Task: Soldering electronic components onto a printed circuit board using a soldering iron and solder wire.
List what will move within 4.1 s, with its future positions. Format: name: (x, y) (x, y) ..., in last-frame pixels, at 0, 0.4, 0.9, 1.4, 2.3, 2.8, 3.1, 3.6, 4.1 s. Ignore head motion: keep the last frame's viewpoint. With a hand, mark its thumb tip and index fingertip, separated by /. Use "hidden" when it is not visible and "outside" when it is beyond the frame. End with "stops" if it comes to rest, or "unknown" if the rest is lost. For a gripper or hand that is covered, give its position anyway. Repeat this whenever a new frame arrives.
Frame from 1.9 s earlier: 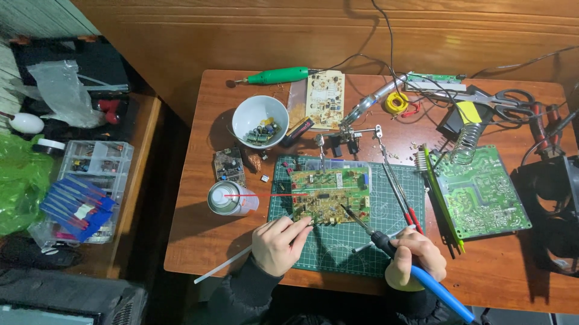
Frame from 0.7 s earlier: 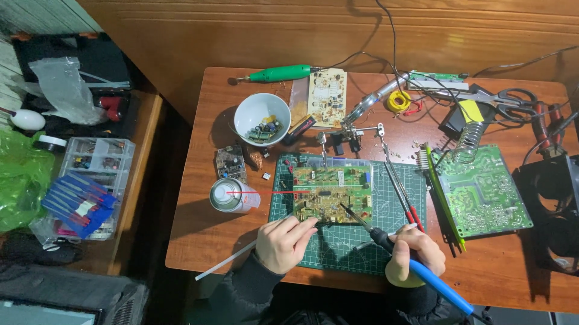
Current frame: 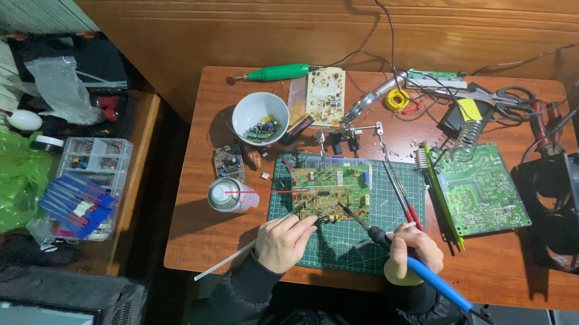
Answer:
right hand: (396, 238)/(393, 242) (397, 237)/(392, 242) (397, 237)/(393, 242) (398, 235)/(393, 240) (388, 230)/(388, 240) (388, 230)/(386, 239) (378, 226)/(378, 235) (383, 228)/(381, 236) (382, 228)/(382, 238)

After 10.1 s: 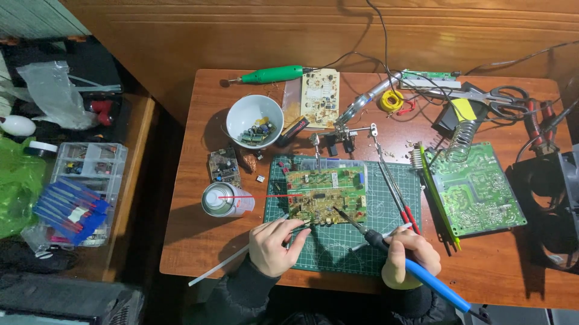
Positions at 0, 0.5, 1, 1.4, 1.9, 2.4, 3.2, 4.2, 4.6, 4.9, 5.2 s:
blue-handled soldering iron: (403, 261) (402, 259) (404, 259) (407, 258) (410, 256) (417, 254) (422, 255) (417, 255) stops
black tweezers: (297, 228) (295, 224) (288, 224) (289, 224) (292, 219) (292, 223) (322, 240) (326, 237) (326, 242) (310, 246) (303, 269)
left hand: (308, 229)/(303, 224) (302, 225)/(299, 217) (297, 219)/(293, 216) (299, 221)/(295, 217) (296, 222)/(294, 214) (300, 226)/(291, 227) (329, 239)/(319, 243) (331, 239)/(319, 242) (332, 244)/(321, 246) (319, 248)/(309, 245) (311, 279)/(292, 271)
right hand: (396, 240)/(388, 243) (396, 237)/(388, 242) (398, 237)/(391, 241) (402, 237)/(394, 240) (409, 238)/(399, 240) (441, 272)/(411, 234) (446, 268)/(409, 236) (430, 248)/(408, 237) (428, 249)/(406, 239) (426, 246)/(406, 236) (438, 259)/(405, 236)

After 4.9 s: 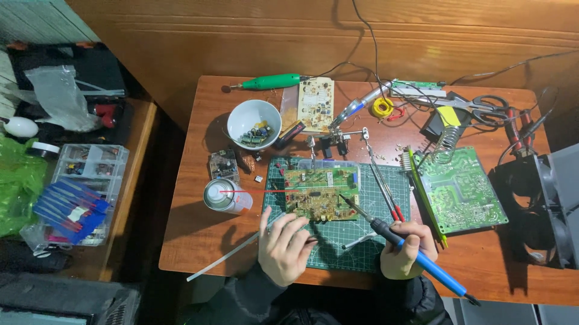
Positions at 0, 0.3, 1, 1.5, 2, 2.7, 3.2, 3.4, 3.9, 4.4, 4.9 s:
blue-handled soldering iron: (405, 246) (405, 247) (404, 246) (402, 253) (400, 251) (403, 252) (403, 252) (409, 255) (419, 246) (418, 263) (428, 213)
black tweezers: (306, 240) (299, 261) (273, 246) (323, 239) (326, 235) (304, 225) (305, 221) (306, 216) (316, 232) (323, 238) (320, 241)
left hand: (314, 242)/(305, 239) (307, 268)/(288, 264) (281, 243)/(276, 238) (325, 240)/(324, 235) (329, 234)/(326, 232) (313, 228)/(302, 210) (302, 223)/(305, 218) (300, 220)/(305, 212) (306, 231)/(313, 228) (319, 243)/(323, 232) (320, 244)/(322, 237)
right hand: (414, 239)/(395, 232) (424, 249)/(395, 231) (424, 251)/(393, 230) (420, 256)/(390, 237) (418, 252)/(388, 235) (420, 253)/(391, 236) (422, 256)/(391, 238) (430, 266)/(397, 241) (407, 234)/(418, 227) (408, 251)/(421, 245) (419, 202)/(434, 192)

